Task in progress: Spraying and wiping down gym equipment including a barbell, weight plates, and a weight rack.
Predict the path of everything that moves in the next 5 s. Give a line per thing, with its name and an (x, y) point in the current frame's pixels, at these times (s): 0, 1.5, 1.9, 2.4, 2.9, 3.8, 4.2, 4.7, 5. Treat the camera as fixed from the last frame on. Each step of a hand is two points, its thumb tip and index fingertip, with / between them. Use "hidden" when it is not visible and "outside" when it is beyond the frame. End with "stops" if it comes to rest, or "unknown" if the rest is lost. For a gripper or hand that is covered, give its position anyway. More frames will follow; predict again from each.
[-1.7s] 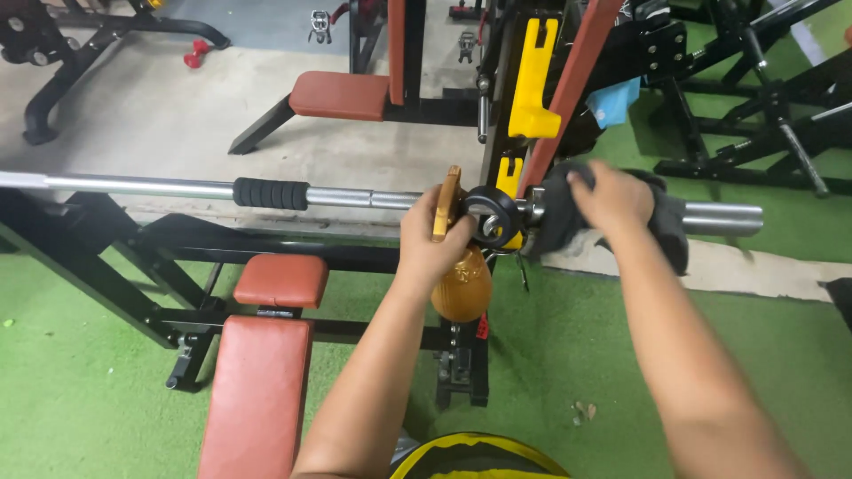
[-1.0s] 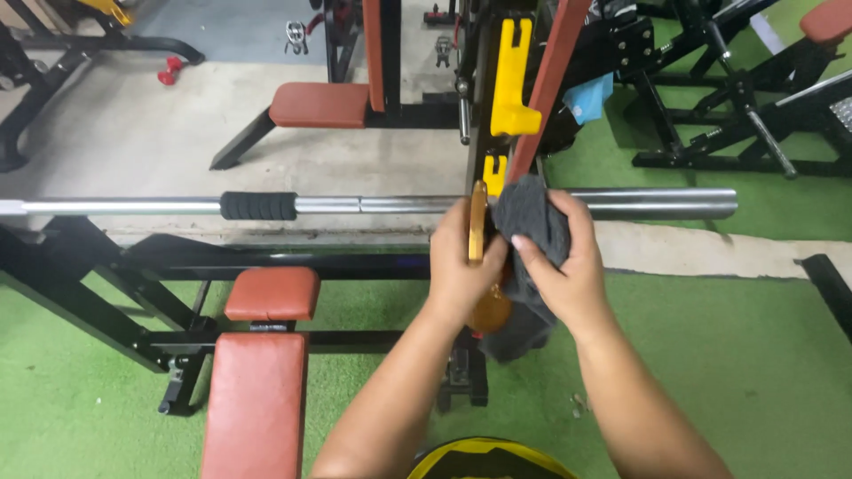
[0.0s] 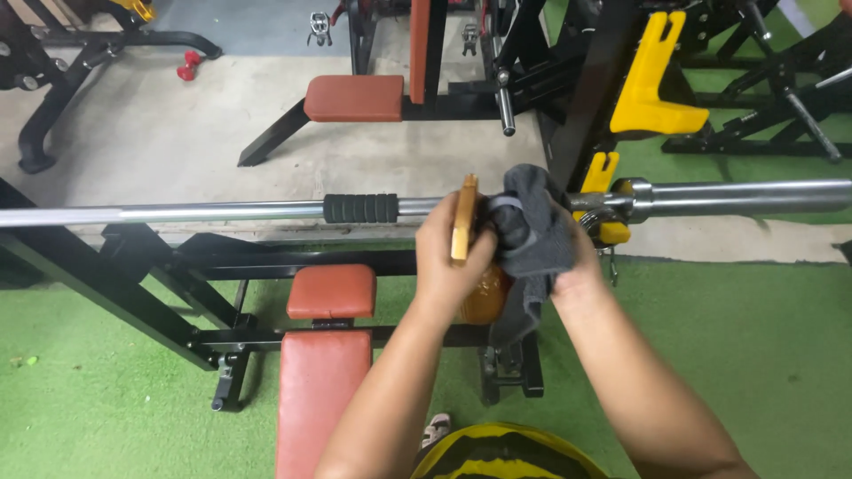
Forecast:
gold spray bottle: (481, 282) (472, 296) (489, 306) (477, 296) (477, 302) (471, 294) (472, 285) (471, 296) (473, 296)
dark gray cloth: (535, 246) (514, 272) (544, 215) (525, 230) (520, 216) (528, 267) (523, 263) (542, 247) (545, 251)
small black ring weight plate: (505, 221) (492, 225) (507, 242) (491, 231) (490, 239) (506, 241) (501, 233) (504, 246) (504, 250)
left hand: (488, 229)/(477, 196) (501, 231)/(484, 197) (504, 235)/(506, 216) (483, 225)/(483, 204) (480, 228)/(488, 213) (502, 239)/(505, 215) (488, 227)/(495, 203) (491, 242)/(505, 224) (490, 248)/(499, 224)
right hand: (549, 197)/(528, 197) (516, 254)/(522, 228) (539, 228)/(548, 203) (523, 240)/(531, 215) (523, 235)/(521, 212) (524, 275)/(523, 249) (518, 274)/(517, 248) (546, 267)/(542, 243) (547, 265)/(551, 240)

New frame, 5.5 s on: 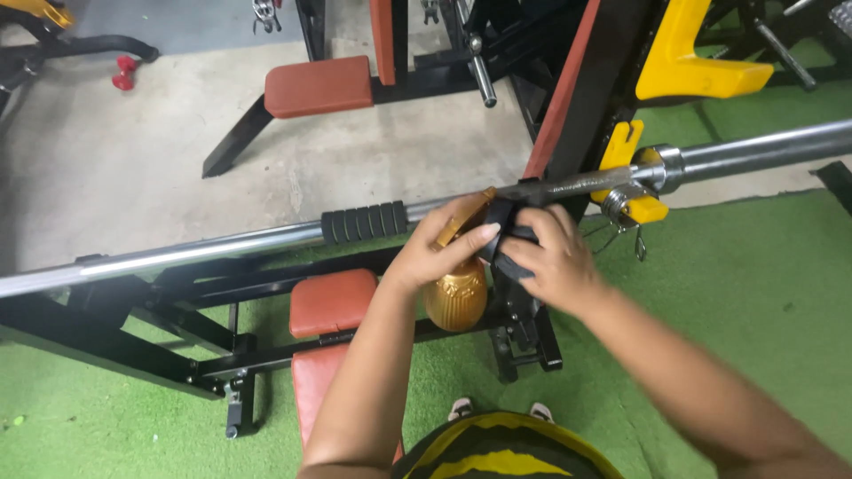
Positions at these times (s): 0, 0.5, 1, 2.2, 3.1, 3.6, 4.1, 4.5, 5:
gold spray bottle: (455, 279) (467, 270) (476, 279) (470, 277) (475, 279) (480, 247) (491, 285) (495, 282) (579, 243)
dark gray cloth: (518, 253) (513, 284) (527, 216) (500, 207) (526, 209) (519, 208) (530, 218) (549, 266) (674, 213)
small black ring weight plate: (497, 229) (503, 210) hidden hidden (496, 220) (498, 212) (500, 205) (506, 209) (659, 144)
left hand: (488, 229)/(489, 193) (500, 231)/(491, 182) (516, 248)/(493, 189) (485, 228)/(469, 192) (478, 224)/(456, 188) (494, 237)/(469, 192) (481, 213)/(459, 184) (490, 218)/(472, 186) (634, 153)/(608, 113)
right hand: (509, 256)/(502, 237) (510, 252)/(509, 224) (545, 220)/(555, 186) (503, 238)/(499, 208) (537, 209)/(547, 182) (516, 218)/(532, 182) (555, 208)/(538, 183) (553, 273)/(557, 220) (703, 159)/(691, 149)

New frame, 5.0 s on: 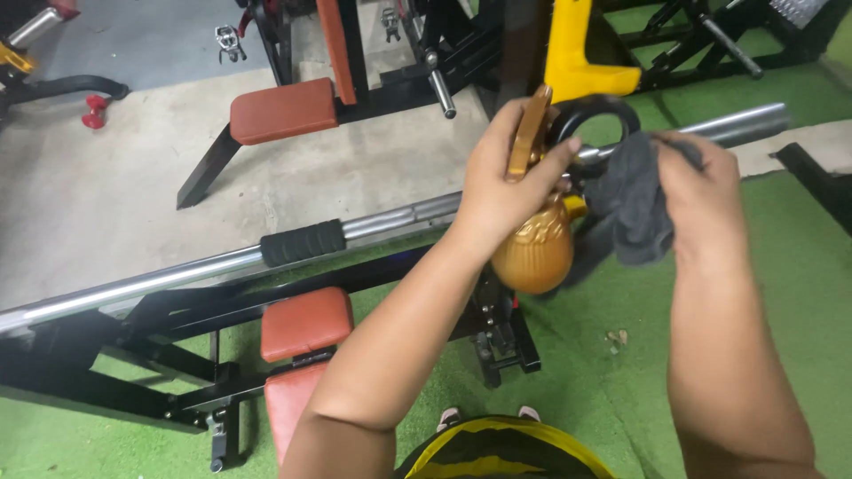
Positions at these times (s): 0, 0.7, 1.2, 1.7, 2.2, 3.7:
gold spray bottle: (534, 233) (462, 195) (432, 281) (448, 285) (457, 279) (421, 308)
dark gray cloth: (628, 202) (555, 157) (580, 199) (506, 211) (502, 216) (478, 210)
small black ring weight plate: (595, 134) (499, 86) (474, 55) stops
chrome spring collar clip: (578, 195) (578, 195) (578, 195) (465, 174) (445, 175) (417, 213)
left hand: (576, 144)/(553, 109) (473, 107)/(439, 87) (455, 242)/(456, 211) (466, 254)/(463, 223) (469, 248)/(457, 216) (439, 280)/(435, 241)
right hand: (650, 149)/(640, 141) (554, 89)/(553, 85) (611, 165)/(597, 156) (524, 196)/(527, 177) (519, 186)/(512, 171) (490, 187)/(483, 170)

